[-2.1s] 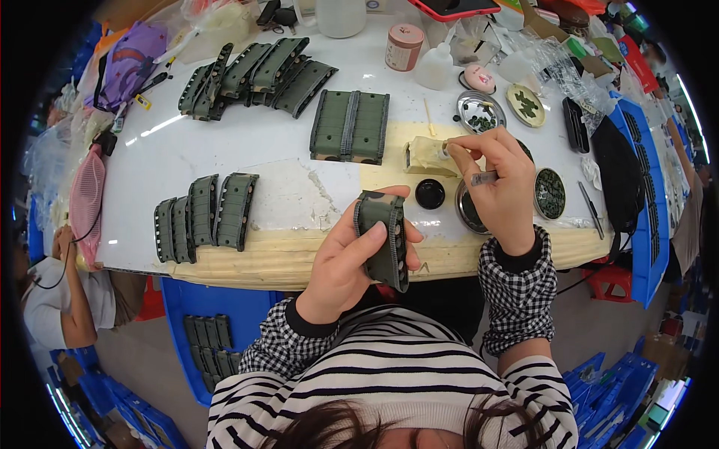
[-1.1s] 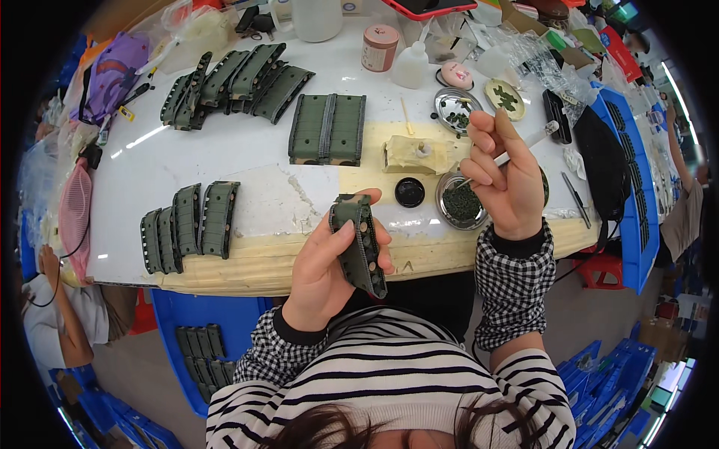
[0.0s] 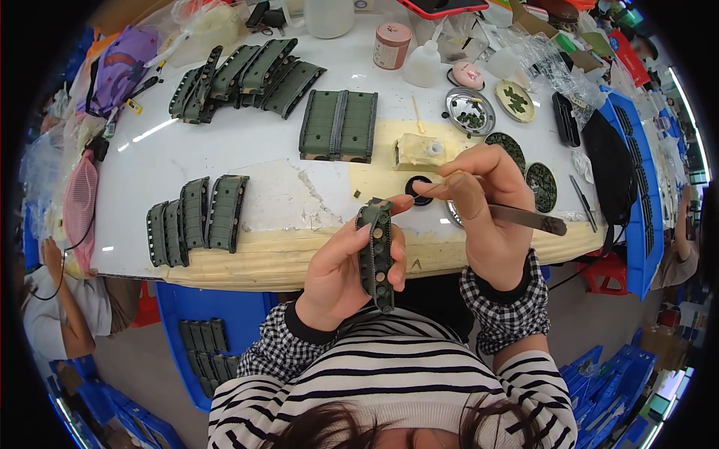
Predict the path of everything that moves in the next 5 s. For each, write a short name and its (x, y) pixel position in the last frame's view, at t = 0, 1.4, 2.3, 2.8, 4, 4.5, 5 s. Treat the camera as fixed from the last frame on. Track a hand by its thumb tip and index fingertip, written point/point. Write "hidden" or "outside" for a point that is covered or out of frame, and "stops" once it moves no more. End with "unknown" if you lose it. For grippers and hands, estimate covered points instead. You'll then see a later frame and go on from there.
green camouflage toy tank hull: (376, 254) (375, 227) (371, 237) (364, 236) (368, 243) (371, 239) (371, 250)
metal tweezers: (511, 214) (518, 228) (504, 228) (458, 175) (466, 267) (497, 264) (456, 266)
thin glue applicator stick: (436, 186) (459, 162) (429, 194) (438, 143) stops
left hand: (360, 221)/(404, 199) (385, 241)/(358, 170) (397, 249)/(351, 168) (393, 249)/(369, 188) (395, 256)/(372, 196) (349, 248)/(389, 209) (337, 221)/(400, 217)
right hand: (450, 179)/(447, 171) (474, 161)/(480, 154) (453, 181)/(449, 172) (448, 145)/(451, 133) (415, 226)/(411, 211) (435, 232)/(446, 216) (395, 272)/(397, 200)

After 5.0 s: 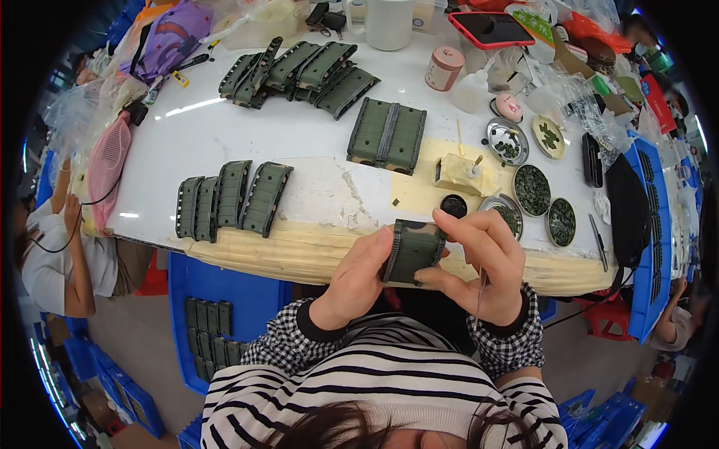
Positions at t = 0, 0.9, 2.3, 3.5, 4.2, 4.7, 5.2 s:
green camouflage toy tank hull: (412, 253) (301, 209) hidden (280, 187) stops
green camouflage toy tank hull: (371, 131) (371, 131) (317, 150) (426, 248) (432, 259) (431, 257) (428, 255)
metal tweezers: (481, 281) (499, 279) (561, 269) (518, 295) (510, 251) (509, 248) (503, 249)
left hand: (378, 223)/(433, 229) (327, 223)/(293, 172) (303, 150)/(315, 132) (413, 232)/(431, 246) (422, 240)/(426, 267) stops
right hand: (423, 279)/(438, 212) (444, 263)/(464, 205) (599, 277)/(534, 235) (472, 278)/(481, 247) (493, 246)/(462, 245) (491, 244)/(458, 244) (484, 247)/(454, 245)

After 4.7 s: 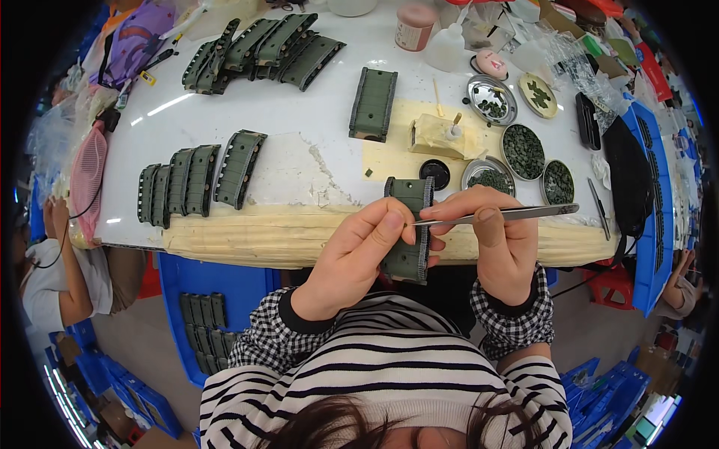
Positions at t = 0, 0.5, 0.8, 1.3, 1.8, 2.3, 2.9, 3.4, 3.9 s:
green camouflage toy tank hull: (407, 230) (403, 228) (398, 222) (356, 197) (342, 199) stops
metal tweezers: (498, 216) (491, 216) (507, 210) (491, 187) (513, 206) (477, 242) (474, 242) (464, 256) (459, 265)
left hand: (394, 209)/(403, 239) (392, 208)/(402, 239) (388, 204)/(403, 178) (328, 187)/(356, 154) (342, 201)/(331, 153) (355, 198)/(331, 153) (357, 196)/(331, 151) (356, 198)/(329, 153) (356, 201)/(334, 156)
right hand: (475, 211)/(437, 213) (467, 215)/(432, 215) (487, 199)/(455, 197) (456, 177)/(451, 173) (472, 189)/(461, 184) (429, 232)/(416, 216) (426, 230)/(416, 213) (410, 244)/(406, 220) (407, 257)/(406, 226)

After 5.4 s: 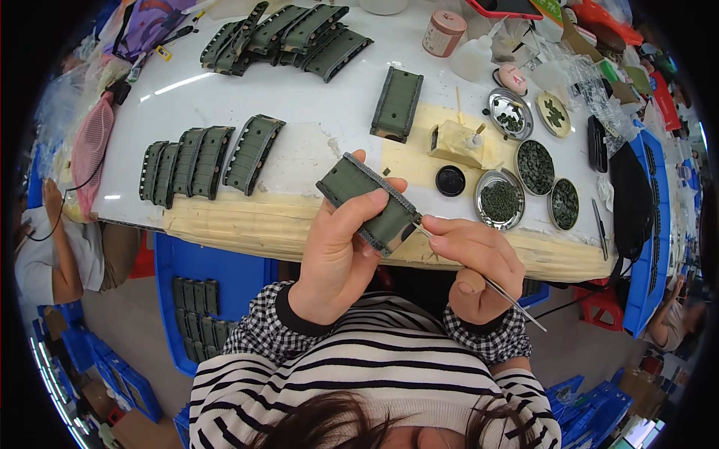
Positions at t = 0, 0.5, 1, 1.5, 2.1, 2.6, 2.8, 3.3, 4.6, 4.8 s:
green camouflage toy tank hull: (367, 204) (373, 206) (369, 204) (372, 206) (369, 203) (376, 212) (376, 211) (379, 216) (385, 209) (385, 208)
metal tweezers: (482, 277) (484, 278) (485, 277) (482, 283) (486, 280) (492, 279) (493, 278) (492, 286) (495, 278) (498, 276)
left hand: (375, 193)/(361, 157) (375, 195)/(371, 158) (379, 195)/(359, 154) (380, 196)/(367, 157) (374, 192)/(363, 148) (375, 208)/(387, 179) (373, 209)/(387, 179) (375, 215)/(386, 180) (381, 203)/(397, 176) (381, 204)/(397, 174)
right hand: (454, 283)/(435, 238) (440, 273)/(435, 243) (438, 281)/(437, 240) (432, 290)/(431, 250) (434, 283)/(438, 244) (442, 285)/(444, 244) (442, 283)/(444, 243) (443, 282)/(444, 253) (448, 295)/(445, 248) (457, 291)/(448, 244)

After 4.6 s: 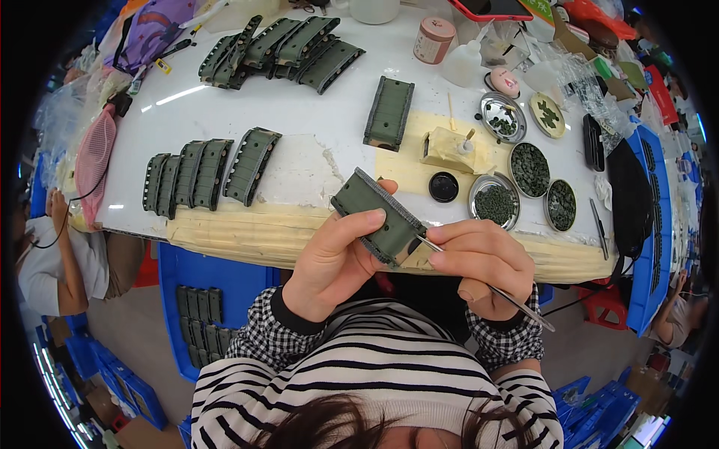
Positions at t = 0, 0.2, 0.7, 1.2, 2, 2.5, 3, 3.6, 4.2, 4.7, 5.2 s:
green camouflage toy tank hull: (379, 217) (378, 216) (378, 215) (378, 214) (379, 216) (379, 215) (379, 215) (373, 218) (389, 225) (428, 250) (422, 253)
metal tweezers: (486, 282) (488, 279) (489, 278) (489, 276) (486, 284) (486, 283) (489, 279) (530, 207) (529, 204) (498, 262) (496, 249)
left hand: (374, 211)/(389, 184) (374, 212)/(390, 182) (369, 213)/(389, 179) (372, 210)/(387, 182) (369, 213)/(391, 181) (374, 212)/(391, 183) (373, 211)/(391, 182) (381, 223)/(385, 183) (370, 208)/(390, 206) (406, 209)/(424, 236) (402, 210)/(413, 243)
right hand: (440, 299)/(435, 253) (447, 295)/(439, 249) (447, 293)/(439, 248) (446, 299)/(439, 246) (438, 293)/(436, 254) (437, 297)/(434, 252) (458, 288)/(449, 248) (503, 195)/(498, 191) (506, 191)/(499, 190) (443, 274)/(440, 236) (457, 253)/(442, 236)

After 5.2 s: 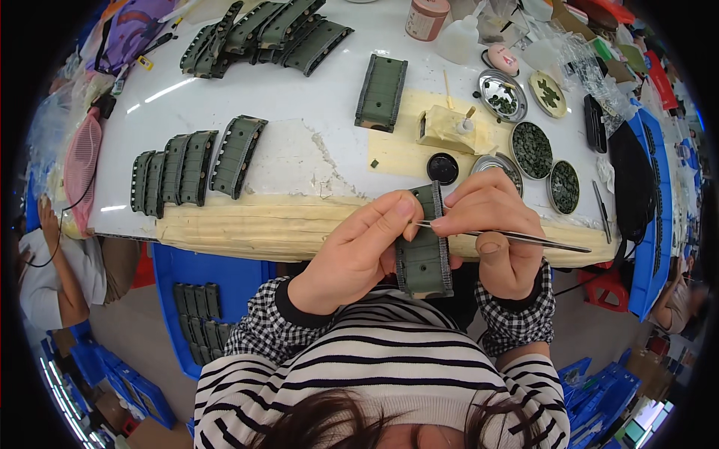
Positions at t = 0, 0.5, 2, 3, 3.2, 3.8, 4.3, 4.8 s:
green camouflage toy tank hull: (422, 241) (421, 239) (365, 196) (377, 192) (376, 191) (378, 193) (376, 192) (349, 161)
metal tweezers: (503, 236) (500, 241) (541, 233) (499, 255) (492, 266) (492, 274) (511, 265) (494, 260)
left hand: (399, 196)/(412, 231) (398, 193)/(409, 228) (342, 187)/(345, 150) (361, 182)/(354, 148) (361, 181)/(352, 148) (363, 185)/(352, 147) (344, 176)/(357, 149) (291, 150)/(372, 159)
right hand: (461, 241)/(444, 223) (447, 246)/(439, 224) (509, 214)/(479, 202) (452, 249)/(435, 230) (445, 256)/(432, 233) (439, 269)/(431, 237) (512, 298)/(463, 231) (474, 257)/(451, 226)

